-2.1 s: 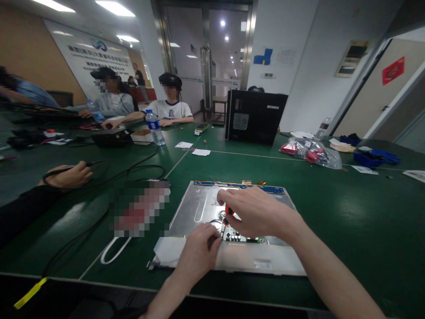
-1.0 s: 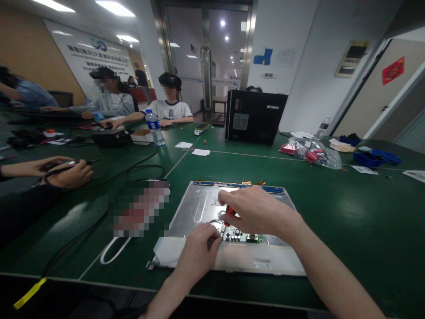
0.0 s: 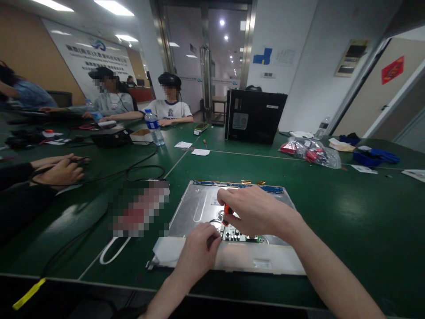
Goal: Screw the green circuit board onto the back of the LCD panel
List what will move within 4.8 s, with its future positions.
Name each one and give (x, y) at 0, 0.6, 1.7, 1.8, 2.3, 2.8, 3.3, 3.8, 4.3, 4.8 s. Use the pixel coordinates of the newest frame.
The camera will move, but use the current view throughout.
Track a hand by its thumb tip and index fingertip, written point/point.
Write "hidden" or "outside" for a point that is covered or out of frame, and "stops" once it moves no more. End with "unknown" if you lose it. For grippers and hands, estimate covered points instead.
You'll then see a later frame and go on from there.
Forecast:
right hand: (228, 215)/(224, 209) (233, 221)/(225, 214) (225, 218)/(226, 211) (225, 220)/(226, 212) (224, 216)/(225, 210) (228, 216)/(226, 211) (232, 221)/(226, 215) (227, 224)/(225, 213) (226, 219)/(225, 211) (226, 216)/(225, 210)

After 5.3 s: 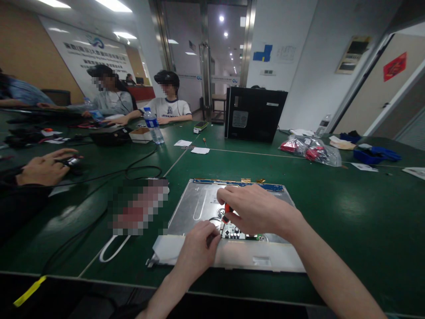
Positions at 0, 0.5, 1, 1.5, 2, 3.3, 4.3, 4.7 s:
right hand: (229, 213)/(223, 208) (231, 218)/(225, 210) (226, 219)/(225, 209) (224, 221)/(222, 208) (226, 213)/(221, 206) (215, 218)/(223, 208) (225, 211)/(224, 207) (223, 209)/(225, 207)

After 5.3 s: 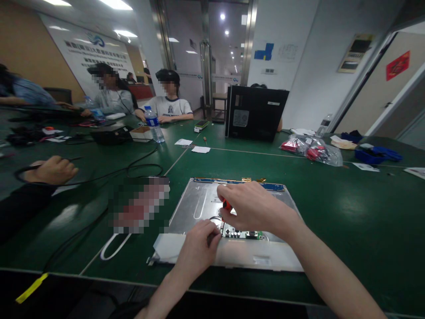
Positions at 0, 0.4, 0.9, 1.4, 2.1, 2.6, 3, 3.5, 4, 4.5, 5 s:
right hand: (226, 210)/(225, 205) (224, 208)/(226, 204) (225, 208)/(225, 204) (225, 208)/(226, 204) (219, 215)/(225, 205) (219, 215)/(224, 206) (225, 214)/(224, 207) (221, 214)/(226, 206) (224, 212)/(224, 206) (223, 217)/(224, 208) (225, 212)/(223, 206)

